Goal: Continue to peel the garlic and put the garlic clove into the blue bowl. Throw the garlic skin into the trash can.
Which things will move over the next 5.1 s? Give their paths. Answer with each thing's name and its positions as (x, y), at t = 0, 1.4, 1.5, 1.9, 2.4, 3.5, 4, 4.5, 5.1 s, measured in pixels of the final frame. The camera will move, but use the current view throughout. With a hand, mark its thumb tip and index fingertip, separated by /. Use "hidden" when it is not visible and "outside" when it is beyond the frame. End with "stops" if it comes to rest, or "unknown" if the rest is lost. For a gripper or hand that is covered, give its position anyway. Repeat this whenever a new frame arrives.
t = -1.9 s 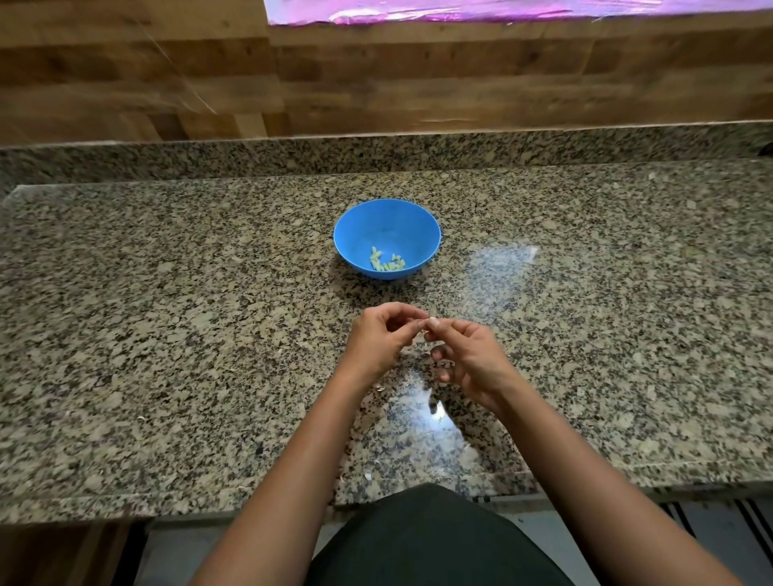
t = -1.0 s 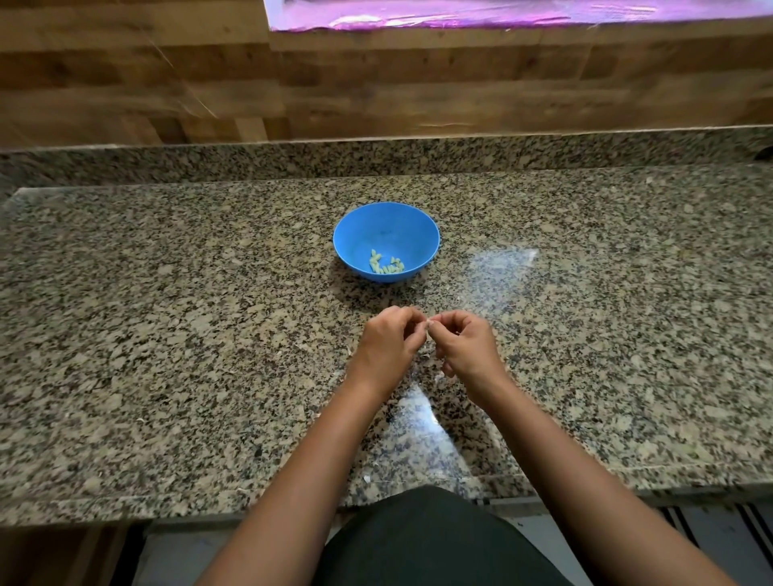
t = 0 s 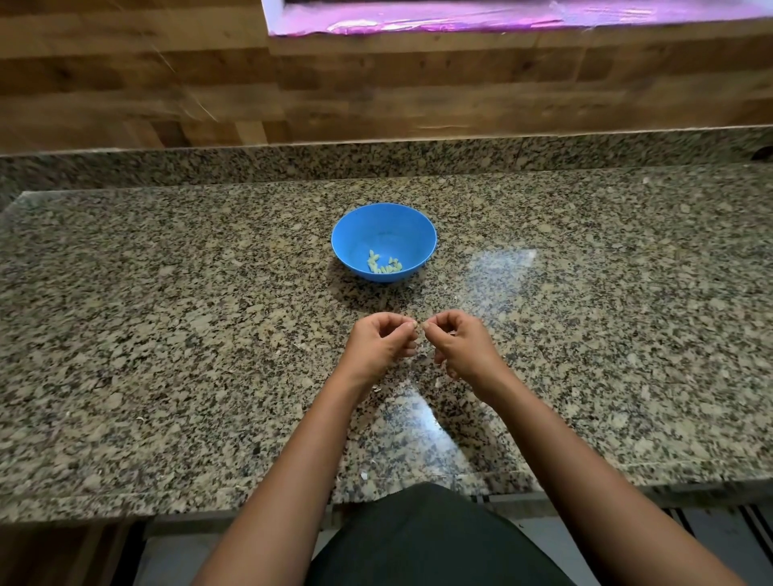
small garlic clove: (424, 325) (476, 290) (475, 291) hidden hidden hidden hidden hidden hidden
bits of papery garlic skin: hidden hidden hidden hidden hidden (379, 383) (389, 378) (425, 368) (419, 380)
left hand: (413, 326)/(417, 327) (426, 308)/(435, 301) (424, 308)/(432, 301) (402, 299)/(405, 290) (355, 310)/(359, 299) (378, 464)/(335, 362) (379, 454)/(335, 360) (402, 403)/(395, 364) (381, 400)/(395, 390)
right hand: (422, 323)/(425, 330) (481, 288)/(479, 281) (479, 288)/(479, 280) (433, 320)/(453, 295) (387, 308)/(404, 276) (389, 386)/(380, 378) (396, 376)/(387, 372) (424, 365)/(417, 358) (424, 381)/(417, 378)

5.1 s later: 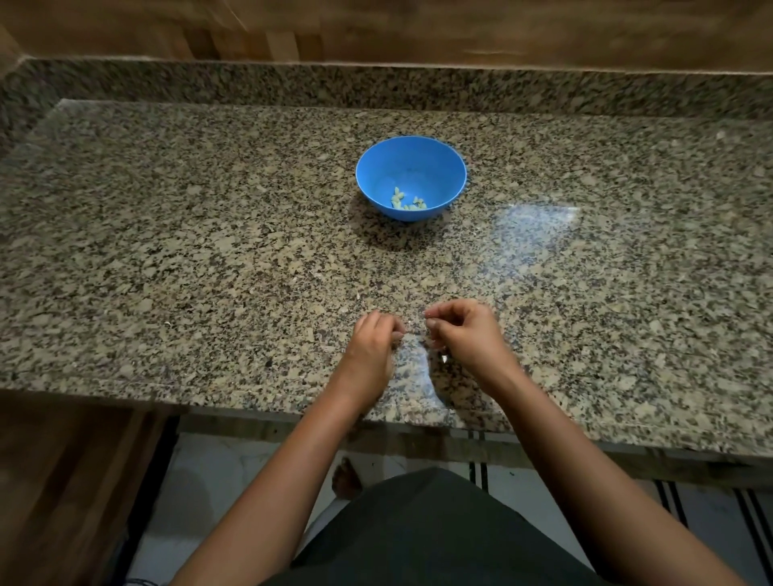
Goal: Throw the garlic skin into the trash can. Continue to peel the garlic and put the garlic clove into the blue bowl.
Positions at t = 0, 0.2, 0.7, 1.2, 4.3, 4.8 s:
bits of papery garlic skin: (428, 319) (393, 331) (126, 503) outside hidden hidden
left hand: (388, 334)/(404, 327) (349, 340)/(357, 338) (105, 526)/(103, 514) outside unknown
right hand: (432, 321)/(426, 317) (400, 333)/(393, 329) (133, 502)/(121, 509) outside (290, 345)/(270, 347) (493, 253)/(490, 251)

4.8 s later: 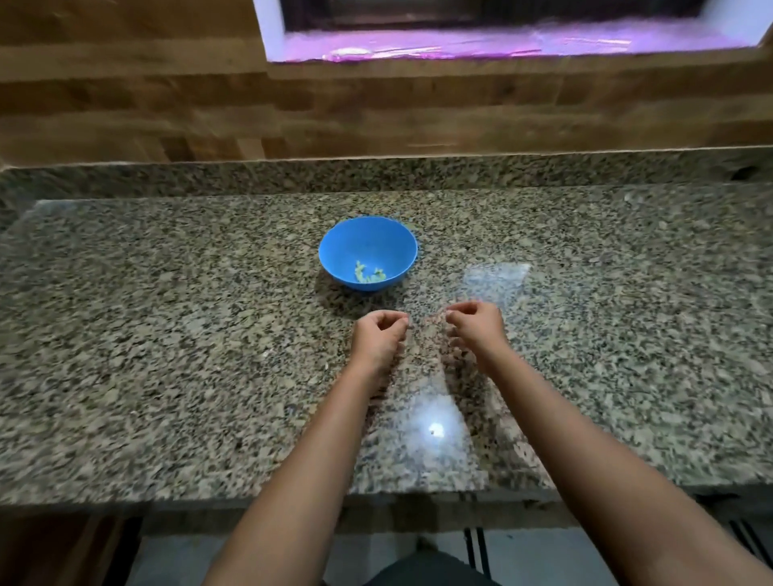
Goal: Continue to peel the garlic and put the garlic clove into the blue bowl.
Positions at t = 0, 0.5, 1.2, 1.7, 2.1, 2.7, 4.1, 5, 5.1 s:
small garlic clove: hidden (449, 302) (377, 252) hidden hidden hidden hidden hidden hidden
small garlic clove: hidden hidden hidden hidden (331, 364) (355, 348) (387, 354) (381, 353) (380, 350)
left hand: (405, 321)/(408, 321) (408, 304)/(414, 304) (336, 315)/(340, 310) (322, 347)/(321, 342) (330, 359)/(327, 362) (354, 349)/(356, 337) (344, 355)/(345, 344) (351, 356)/(358, 346) (360, 352)/(363, 346)
right hand: (448, 314)/(445, 313) (453, 299)/(451, 302) (377, 247)/(379, 255) (364, 328)/(368, 332) (354, 349)/(353, 348) (358, 353)/(353, 358) (388, 356)/(394, 367) (386, 350)/(383, 358) (383, 349)/(379, 357)

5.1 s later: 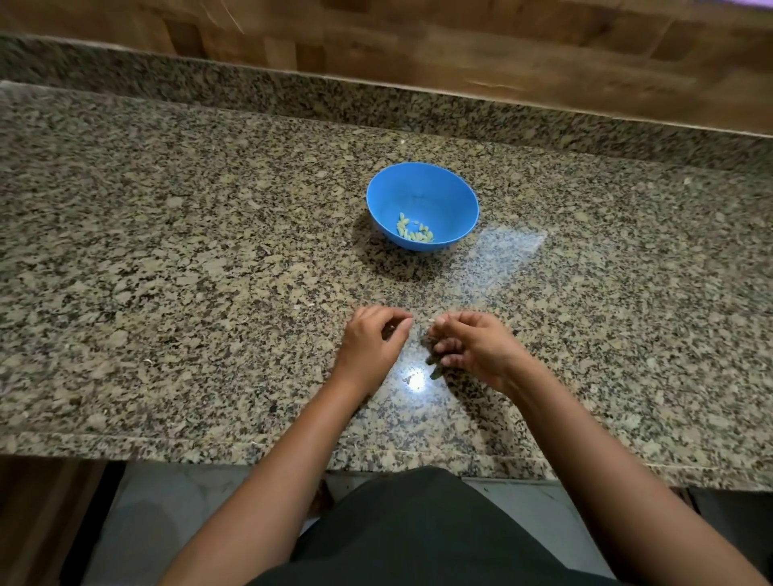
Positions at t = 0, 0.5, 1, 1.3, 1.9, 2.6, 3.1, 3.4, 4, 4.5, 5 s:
small garlic clove: (434, 323) (429, 314) (431, 314) (432, 314) (435, 314) (440, 313) (427, 312) (433, 310) (432, 302) (430, 294) (429, 305)
left hand: (408, 321)/(409, 313) (423, 312)/(429, 310) (407, 321)/(413, 310) (406, 322)/(412, 310) (429, 316)/(432, 312) (434, 313)/(436, 312) (423, 315)/(429, 309) (426, 313)/(434, 309) (429, 304)/(438, 297) (426, 297)/(428, 293) (412, 300)/(420, 300)
right hand: (437, 321)/(433, 329) (428, 322)/(422, 323) (451, 318)/(449, 328) (429, 319)/(425, 321) (435, 317)/(428, 324) (442, 315)/(433, 324) (470, 341)/(475, 339) (452, 323)/(445, 330) (433, 304)/(426, 309) (448, 295)/(446, 312) (433, 326)/(432, 319)

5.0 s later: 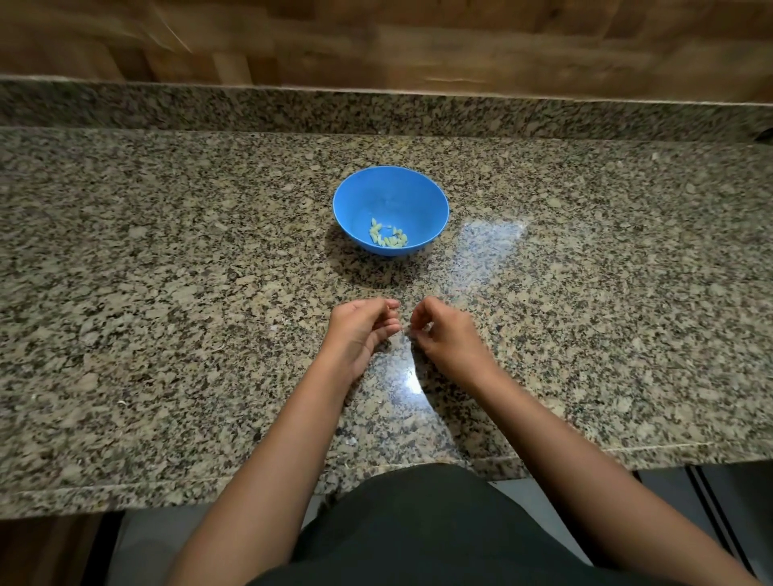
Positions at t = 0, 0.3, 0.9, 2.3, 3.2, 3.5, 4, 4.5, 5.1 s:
small garlic clove: (408, 310) (408, 316) (408, 328) (422, 309) (420, 304) (414, 301) (417, 302) stops
left hand: (390, 308)/(398, 307) (388, 311)/(397, 310) (409, 325)/(403, 317) (417, 313)/(421, 306) (412, 306)/(419, 306) (410, 302)/(415, 304) (416, 303)/(417, 307) (419, 302)/(422, 307) (421, 305)/(424, 308)
right hand: (415, 332)/(412, 325) (412, 331)/(415, 321) (425, 316)/(426, 311) (418, 306)/(414, 318) (420, 301)/(416, 306) (417, 304)/(427, 290) (419, 306)/(429, 287) (422, 304)/(436, 283) (419, 305)/(434, 289)

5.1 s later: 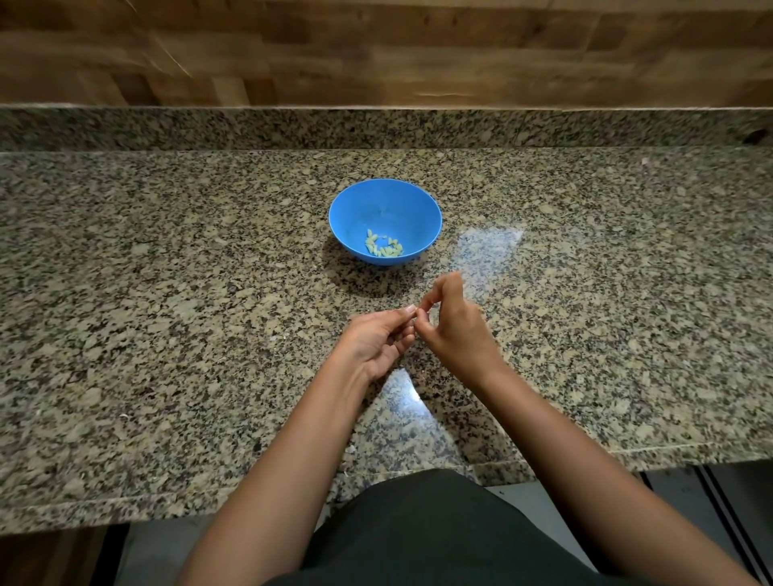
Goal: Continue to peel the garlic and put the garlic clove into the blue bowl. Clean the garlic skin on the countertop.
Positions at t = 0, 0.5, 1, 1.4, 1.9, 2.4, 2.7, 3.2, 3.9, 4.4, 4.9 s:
small garlic clove: (417, 311) (413, 309) (417, 310) (417, 313) (437, 317) (419, 321) (419, 324) (481, 280) (497, 267) hidden hidden
left hand: (417, 312)/(419, 315) (411, 311)/(414, 312) (416, 311)/(419, 311) (418, 312)/(421, 312) (410, 323)/(416, 307) (394, 296)/(422, 299) (398, 293)/(430, 299) (429, 282)/(438, 275) (437, 283)/(443, 266) (441, 276)/(435, 251) (373, 292)/(366, 284)
right hand: (414, 312)/(429, 296) (415, 313)/(415, 309) (414, 313)/(421, 312) (412, 315)/(420, 316) (441, 316)/(440, 310) (420, 323)/(419, 308) (418, 328)/(418, 319) (483, 282)/(490, 269) (497, 268)/(495, 263) (453, 242)/(463, 225) (398, 302)/(421, 266)

